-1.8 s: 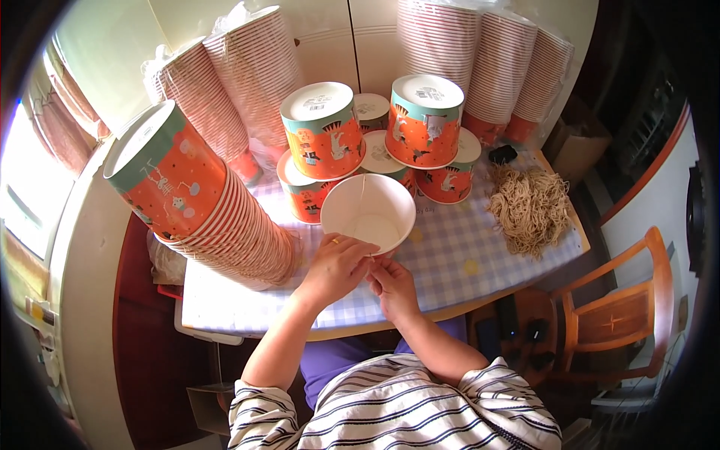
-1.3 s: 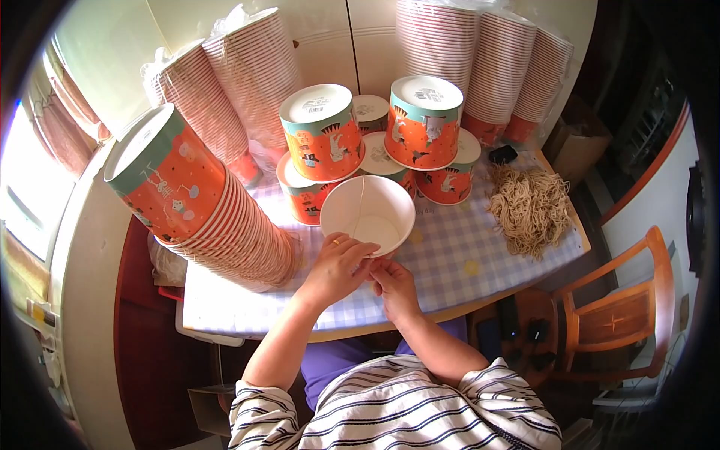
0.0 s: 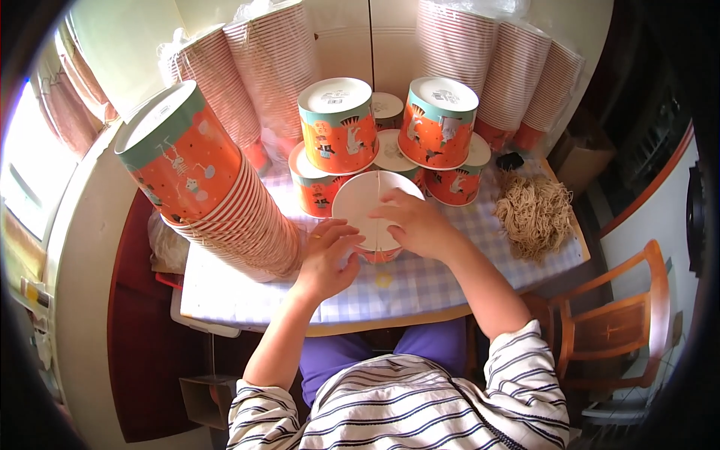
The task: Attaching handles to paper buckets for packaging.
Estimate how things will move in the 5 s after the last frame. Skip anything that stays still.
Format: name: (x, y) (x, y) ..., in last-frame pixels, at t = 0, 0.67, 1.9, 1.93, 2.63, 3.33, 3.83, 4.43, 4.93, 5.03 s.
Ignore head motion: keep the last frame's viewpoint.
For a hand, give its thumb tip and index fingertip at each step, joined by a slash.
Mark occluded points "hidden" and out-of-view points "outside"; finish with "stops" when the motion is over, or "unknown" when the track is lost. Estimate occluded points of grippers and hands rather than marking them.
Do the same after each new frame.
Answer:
piece of tan twine: (378, 202) (425, 204) (384, 256) (384, 256) (382, 259) (383, 257) (383, 258) (425, 201) (389, 184) (389, 184)
left hand: (351, 256)/(359, 238) (360, 262)/(370, 250) (374, 262)/(377, 253) (374, 263)/(376, 253) (374, 263)/(378, 253) (376, 261)/(377, 252) (378, 260)/(378, 253) (364, 271)/(367, 262) stops
right hand: (393, 224)/(380, 216) (443, 220)/(442, 217) (379, 267)/(387, 262) (379, 267)/(387, 262) (375, 271)/(380, 266) (377, 266)/(383, 264) (377, 268)/(384, 264) (431, 202)/(435, 200) (387, 189)/(391, 188) (389, 188)/(390, 190)

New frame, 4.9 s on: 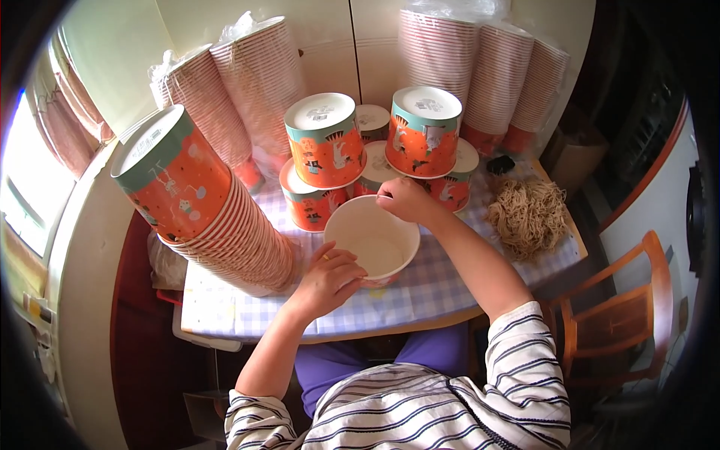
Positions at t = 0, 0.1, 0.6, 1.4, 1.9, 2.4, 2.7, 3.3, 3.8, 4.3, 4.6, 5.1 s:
orange paper bucket with green band: (371, 240) (371, 239) (373, 240) (371, 240) (372, 240) (368, 238) (360, 237) (354, 237) (363, 230) (264, 48) (130, 111) (146, 153)
piece of tan twine: (380, 196) (380, 195) (403, 202) (419, 255) (415, 259) hidden hidden hidden hidden (287, 73) (162, 121) (156, 159)
left hand: (359, 283)/(362, 275) (359, 283)/(361, 275) (353, 284)/(358, 269) (360, 282)/(363, 273) (373, 284)/(377, 270) (348, 290)/(354, 279) (340, 297)/(347, 286) (332, 300)/(340, 287) (341, 301)/(348, 290) (249, 279)/(234, 265) (201, 264)/(168, 251) (202, 252)/(167, 237)
right hand: (379, 201)/(383, 199) (380, 200)/(382, 201) (402, 210)/(405, 196) (421, 251)/(418, 250) (422, 255)/(417, 255) (426, 256)/(414, 258) (424, 256)/(414, 255) (423, 257)/(415, 254) (434, 256)/(433, 247) (392, 61)/(395, 47) (215, 46)/(210, 33) (183, 85)/(178, 80)

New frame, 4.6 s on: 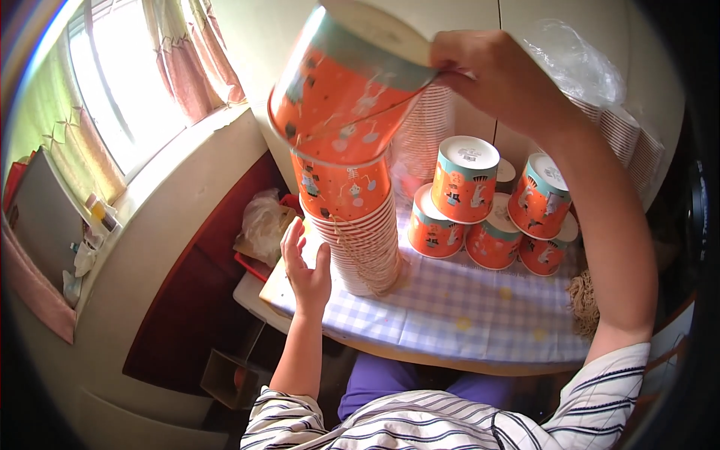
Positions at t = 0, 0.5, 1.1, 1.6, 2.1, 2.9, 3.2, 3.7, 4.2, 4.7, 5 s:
orange paper bucket with green band: (347, 88) (335, 129) (334, 144) (336, 150) (337, 152) stops
piece of tan twine: (377, 111) (343, 139) (345, 153) (352, 160) (351, 166) hidden hidden hidden hidden hidden hidden
left hand: (327, 245)/(299, 221) (334, 235)/(306, 209) stops
right hand: (442, 75)/(441, 62) (389, 89)/(386, 83) (377, 93)/(377, 99) (378, 93)/(381, 97) (382, 99)/(386, 102) (374, 119)/(355, 107) (365, 136)/(332, 116) (366, 145)/(334, 126) (382, 154)/(351, 119) (509, 288)/(510, 279) (502, 210)/(510, 184)

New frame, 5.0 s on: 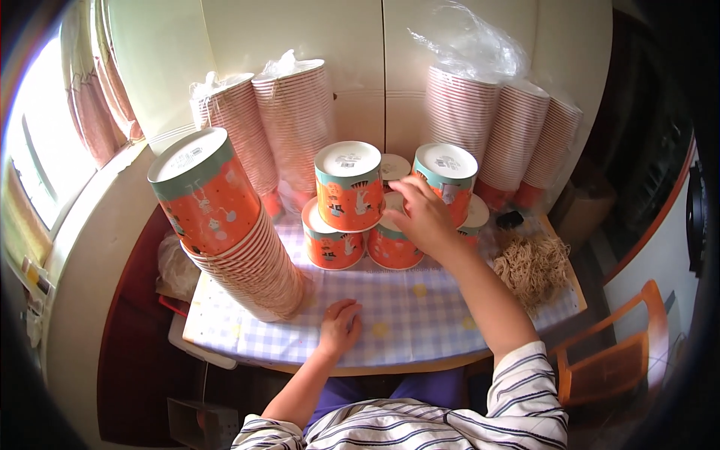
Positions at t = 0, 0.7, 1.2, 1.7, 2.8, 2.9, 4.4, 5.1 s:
orange paper bucket with green band: (349, 187) (388, 238) (405, 285) (399, 291) stops
piece of tan twine: hidden hidden hidden hidden hidden hidden (504, 223) (481, 249)
left hand: (356, 318)/(359, 306) (350, 312)/(349, 301) (365, 285)/(360, 259) (356, 290)/(354, 268) (344, 319)/(343, 311) (344, 320)/(343, 312) (378, 292)/(382, 271) (453, 281)/(468, 285)
right hand: (389, 213)/(394, 184) (439, 247)/(441, 236) (439, 303)/(429, 303) (488, 298)/(490, 297) (519, 259)/(518, 261) (518, 259)/(518, 260) (529, 205)/(526, 207) (505, 236)/(501, 237)

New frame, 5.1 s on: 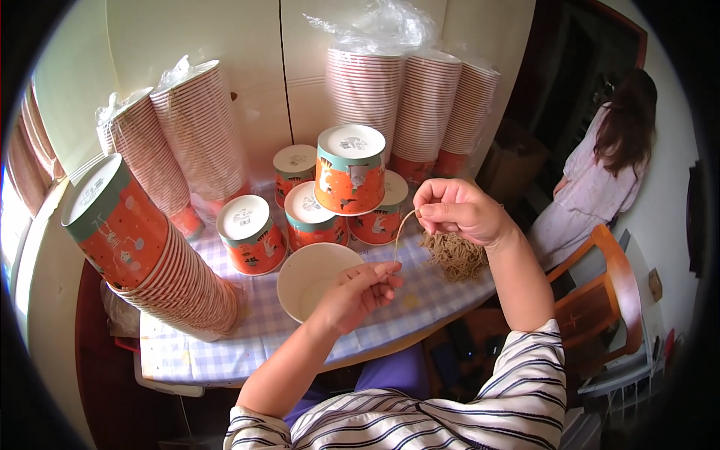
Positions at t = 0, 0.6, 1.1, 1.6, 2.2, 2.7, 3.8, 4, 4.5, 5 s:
piece of tan twine: (401, 227) (383, 285) (374, 295) (373, 297) (369, 316) (365, 324) (349, 331) (349, 332) (347, 334) (332, 322)
left hand: (378, 265)/(396, 266) (374, 290)/(379, 295) (367, 299)/(371, 301) (365, 304)/(368, 302) (366, 323)/(364, 320) (357, 331)/(357, 325) (342, 339)/(343, 331) (339, 341)/(342, 333) (337, 340)/(339, 332) (325, 330)/(323, 321)
right hand: (422, 210)/(420, 212) (403, 270)/(392, 244) (377, 301)/(369, 287) (378, 299)/(375, 293) (377, 317)/(375, 310) (370, 324)/(370, 318) (358, 334)/(354, 327) (358, 336)/(353, 328) (356, 336)/(354, 330) (342, 321)/(338, 315)

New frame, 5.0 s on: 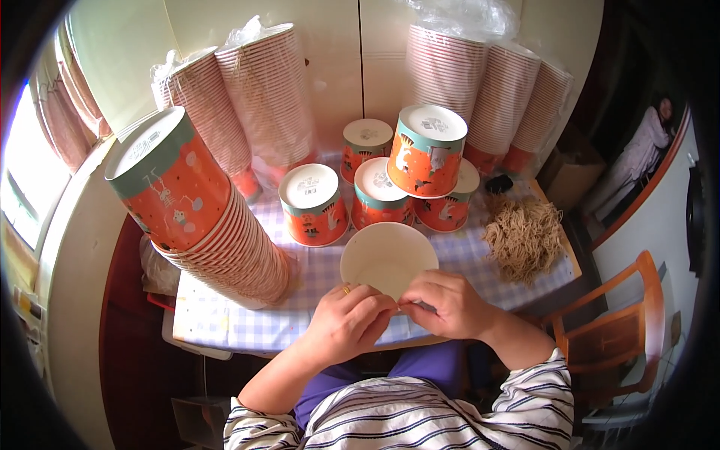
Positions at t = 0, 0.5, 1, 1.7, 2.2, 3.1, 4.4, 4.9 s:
piece of tan twine: (398, 306) (371, 241) (360, 237) (358, 236) (357, 236) (355, 245) (375, 255) (384, 270)
left hand: (389, 314)/(391, 305) (337, 242)/(338, 233) (350, 238)/(356, 236) (352, 240)/(358, 238) (352, 240)/(358, 237) (349, 245)/(351, 249) (369, 256)/(370, 256) (376, 272)/(376, 271)
right hand: (408, 306)/(406, 300) (374, 250)/(376, 250) (367, 242)/(370, 242) (365, 239)/(369, 240) (364, 239)/(370, 241) (364, 250)/(363, 249) (379, 253)/(380, 251) (391, 274)/(390, 266)

